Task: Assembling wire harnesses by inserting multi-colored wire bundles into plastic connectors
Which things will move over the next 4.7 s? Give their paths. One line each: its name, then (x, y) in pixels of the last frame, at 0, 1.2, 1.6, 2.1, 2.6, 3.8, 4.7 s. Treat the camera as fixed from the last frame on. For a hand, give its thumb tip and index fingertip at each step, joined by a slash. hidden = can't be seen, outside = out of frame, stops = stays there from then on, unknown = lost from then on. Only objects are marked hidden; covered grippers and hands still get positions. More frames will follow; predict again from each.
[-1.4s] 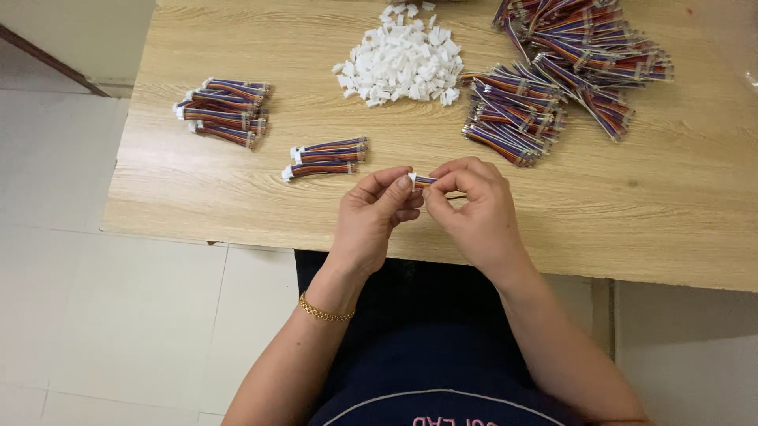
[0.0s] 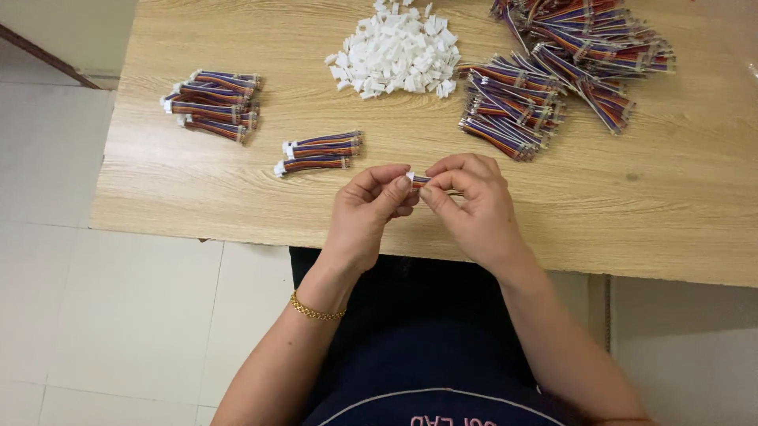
multi-colored wire harness with white connector: (430, 183) (430, 183) (426, 181) (426, 183) (424, 182) (411, 176) (386, 173)
left hand: (406, 179)/(405, 167) (407, 182)/(405, 169) (400, 179)/(400, 167) (403, 185)/(400, 173) (400, 182)/(396, 169) (381, 175)/(382, 160) (351, 160)/(350, 146)
right hand: (424, 189)/(431, 196) (415, 188)/(425, 193) (412, 189)/(424, 193) (413, 189)/(424, 194) (416, 187)/(423, 193) (427, 186)/(426, 173) (421, 170)/(427, 156)

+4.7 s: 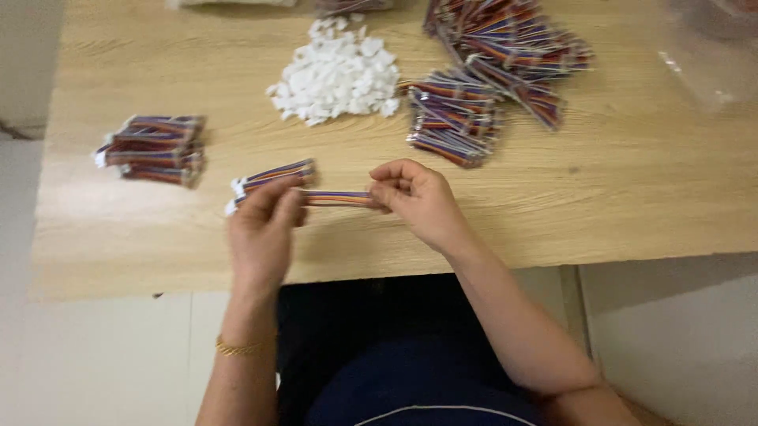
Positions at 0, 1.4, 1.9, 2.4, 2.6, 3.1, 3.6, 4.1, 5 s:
small bunch of finished wire harnesses: (272, 180) (272, 180) (272, 180) (272, 180) (272, 180) (164, 215) (148, 160) (138, 174) (138, 174)
multi-colored wire bundle: hidden hidden (422, 146) (408, 155) (423, 157) (425, 167) (401, 178) (370, 213) (381, 224)
left hand: (298, 191)/(295, 178) (413, 372)/(468, 349) unknown
right hand: (369, 191)/(373, 177) (490, 109)/(485, 96) (458, 154)/(454, 143) (446, 165)/(442, 155) (457, 166)/(450, 156) (457, 176)/(452, 167) (430, 187)/(423, 178) (388, 208)/(382, 197) (397, 221)/(391, 187)

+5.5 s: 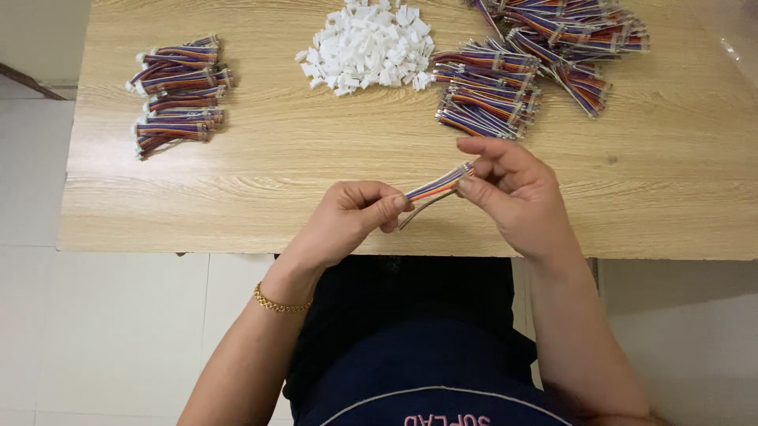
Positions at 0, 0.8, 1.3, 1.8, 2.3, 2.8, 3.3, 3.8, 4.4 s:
multi-colored wire bundle: (431, 192) (415, 210) (420, 196) (415, 186) (411, 189) (428, 183) (426, 190) (425, 187) (412, 207)
small white plastic connector: hidden hidden hidden hidden hidden hidden hidden (364, 133) (386, 197)
left hand: (406, 199)/(409, 210) (399, 213)/(400, 213) (410, 194)/(412, 190) (410, 175)/(409, 172) (396, 175)/(398, 179) (348, 118)/(342, 106) (353, 102)/(345, 94) (361, 137)/(369, 121) (374, 192)/(387, 179)
right hand: (457, 185)/(462, 144) (420, 205)/(431, 204) (417, 192)/(417, 199) (407, 184)/(406, 192) (405, 188)/(403, 195) (424, 177)/(422, 184) (421, 185)/(418, 191) (416, 184)/(416, 190) (412, 207)/(412, 215)

